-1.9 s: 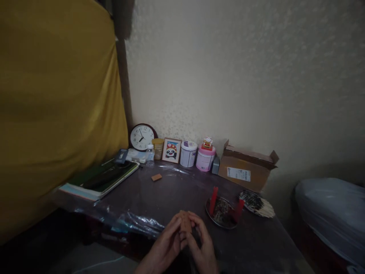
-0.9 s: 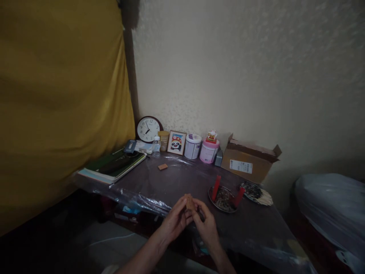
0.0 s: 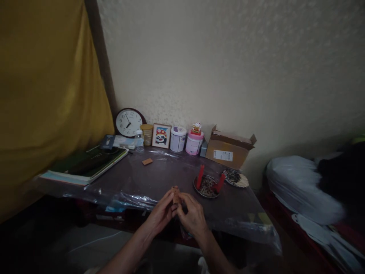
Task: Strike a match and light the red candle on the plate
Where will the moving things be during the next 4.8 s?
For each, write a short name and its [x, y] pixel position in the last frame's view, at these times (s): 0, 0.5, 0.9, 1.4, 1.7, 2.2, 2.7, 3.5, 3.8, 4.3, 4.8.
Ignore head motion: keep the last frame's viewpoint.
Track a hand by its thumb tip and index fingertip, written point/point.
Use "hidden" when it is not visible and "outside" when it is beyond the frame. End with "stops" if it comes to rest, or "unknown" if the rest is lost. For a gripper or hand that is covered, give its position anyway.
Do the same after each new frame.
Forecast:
brown cardboard matchbook: [176, 196] [177, 199] [180, 206] [179, 207] [179, 209] [178, 212] [178, 214] [178, 214] [178, 214] [177, 209] [178, 206]
left hand: [174, 194]/[177, 188] [173, 195]/[181, 192] [176, 199]/[185, 197] [176, 199]/[186, 201] [177, 201]/[186, 203] [177, 203]/[186, 207] [177, 205]/[187, 208] [177, 206]/[187, 208] [178, 206]/[188, 205] [176, 202]/[185, 199] [175, 201]/[185, 194]
right hand: [181, 205]/[176, 196] [188, 195]/[186, 193] [188, 197]/[187, 200] [189, 199]/[185, 200] [189, 202]/[185, 203] [187, 206]/[184, 209] [188, 209]/[186, 212] [187, 209]/[186, 213] [188, 209]/[187, 213] [198, 200]/[193, 201] [195, 196]/[194, 198]

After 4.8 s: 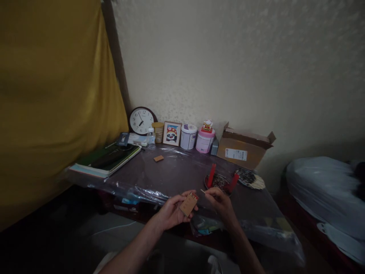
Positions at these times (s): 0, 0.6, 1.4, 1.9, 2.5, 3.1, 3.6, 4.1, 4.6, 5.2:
brown cardboard matchbook: [189, 204] [192, 209] [189, 197] [188, 193] [191, 194] [193, 197] [197, 195] stops
wooden matchstick: [204, 192] [197, 198] [202, 196] [203, 194] [205, 197] [203, 198] [207, 196] stops
left hand: [186, 198]/[196, 192] [190, 203]/[198, 196] [184, 193]/[189, 184] [184, 191]/[187, 181] [186, 190]/[188, 182] [188, 192]/[193, 188] [192, 199]/[194, 187] [193, 201]/[194, 190] [193, 202]/[195, 191] [197, 203]/[198, 192]
right hand: [206, 195]/[205, 197] [200, 198]/[200, 202] [205, 193]/[205, 191] [204, 195]/[202, 194] [198, 202]/[199, 195] [197, 206]/[199, 192] [201, 202]/[202, 191] stops

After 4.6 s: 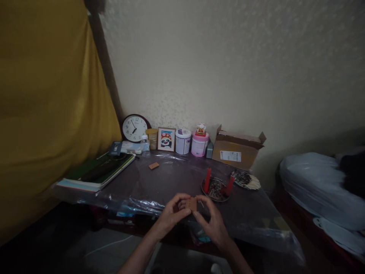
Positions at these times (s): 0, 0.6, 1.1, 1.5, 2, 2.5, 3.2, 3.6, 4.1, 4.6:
brown cardboard matchbook: [192, 204] [193, 204] [192, 211] [187, 220] [192, 221] [193, 220] stops
wooden matchstick: [202, 204] [203, 203] [205, 205] [207, 207] [200, 222] [202, 221] [202, 222] [202, 221] [212, 209] [203, 217]
left hand: [189, 210]/[191, 198] [194, 210]/[194, 199] [189, 216]/[188, 208] [186, 228]/[187, 218] [187, 229]/[188, 219] [189, 230]/[190, 217] [190, 229]/[190, 218] [188, 225]/[189, 219] [188, 224]/[188, 217] [190, 227]/[190, 217]
right hand: [196, 211]/[197, 199] [198, 209]/[198, 198] [200, 212]/[198, 202] [213, 207]/[207, 204] [204, 224]/[200, 218] [209, 228]/[203, 222] [209, 230]/[204, 223] [210, 227]/[204, 222] [214, 213]/[210, 209] [208, 222]/[205, 218]

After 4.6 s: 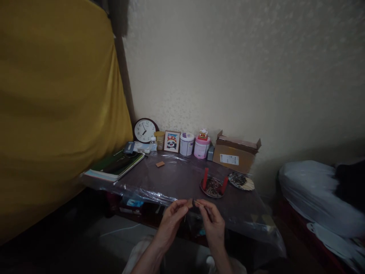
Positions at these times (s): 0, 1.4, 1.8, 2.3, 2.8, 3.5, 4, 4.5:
brown cardboard matchbook: [190, 203] [189, 203] [188, 204] [183, 205] stops
wooden matchstick: [197, 203] [202, 204] [208, 196] [211, 193] [209, 190] [212, 187] stops
left hand: [186, 208]/[187, 202] [185, 205]/[186, 201] [182, 207]/[183, 203] [177, 208]/[179, 204] stops
right hand: [200, 207]/[199, 204] [204, 204]/[202, 202] [212, 198]/[210, 197] [215, 195]/[213, 195] [215, 193]/[214, 193] [218, 190]/[215, 190] [217, 189]/[215, 189] [218, 187]/[216, 186]

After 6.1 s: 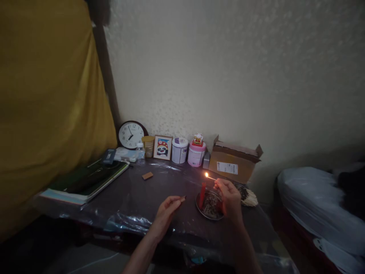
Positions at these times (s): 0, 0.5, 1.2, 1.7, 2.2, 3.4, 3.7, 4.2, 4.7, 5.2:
left hand: [179, 201]/[180, 198] [176, 204]/[177, 201] stops
right hand: [218, 181]/[217, 182] [216, 187]/[216, 187] [216, 188]/[215, 188] [216, 187]/[215, 187] [215, 187]/[215, 186] [216, 185]/[215, 186] [214, 185]/[214, 186] stops

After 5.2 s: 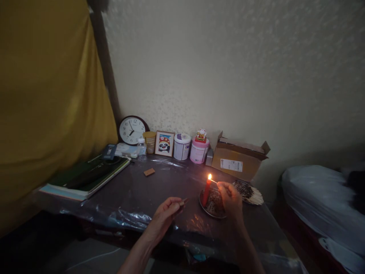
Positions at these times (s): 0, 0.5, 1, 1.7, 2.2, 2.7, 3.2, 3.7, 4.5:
brown cardboard matchbook: [182, 202] [181, 201] [169, 194] [168, 191] [171, 192] [176, 192] [179, 193] [181, 195] [183, 200]
wooden matchstick: [214, 181] [215, 180] [203, 194] [216, 210] [211, 219] [250, 217] [273, 208] [261, 197] hidden
left hand: [179, 204]/[181, 201] [177, 203]/[179, 200] [164, 196]/[167, 194] [163, 195]/[166, 193] [166, 196]/[170, 192] [170, 196]/[174, 192] [173, 196]/[177, 193] [177, 197]/[179, 194] [179, 202]/[181, 198]
right hand: [219, 185]/[217, 186] [222, 183]/[219, 186] [211, 195]/[210, 202] [215, 208]/[215, 214] [215, 219]/[218, 222] [259, 221]/[258, 224] [281, 213]/[278, 214] [269, 200]/[265, 200] [274, 195]/[270, 195]

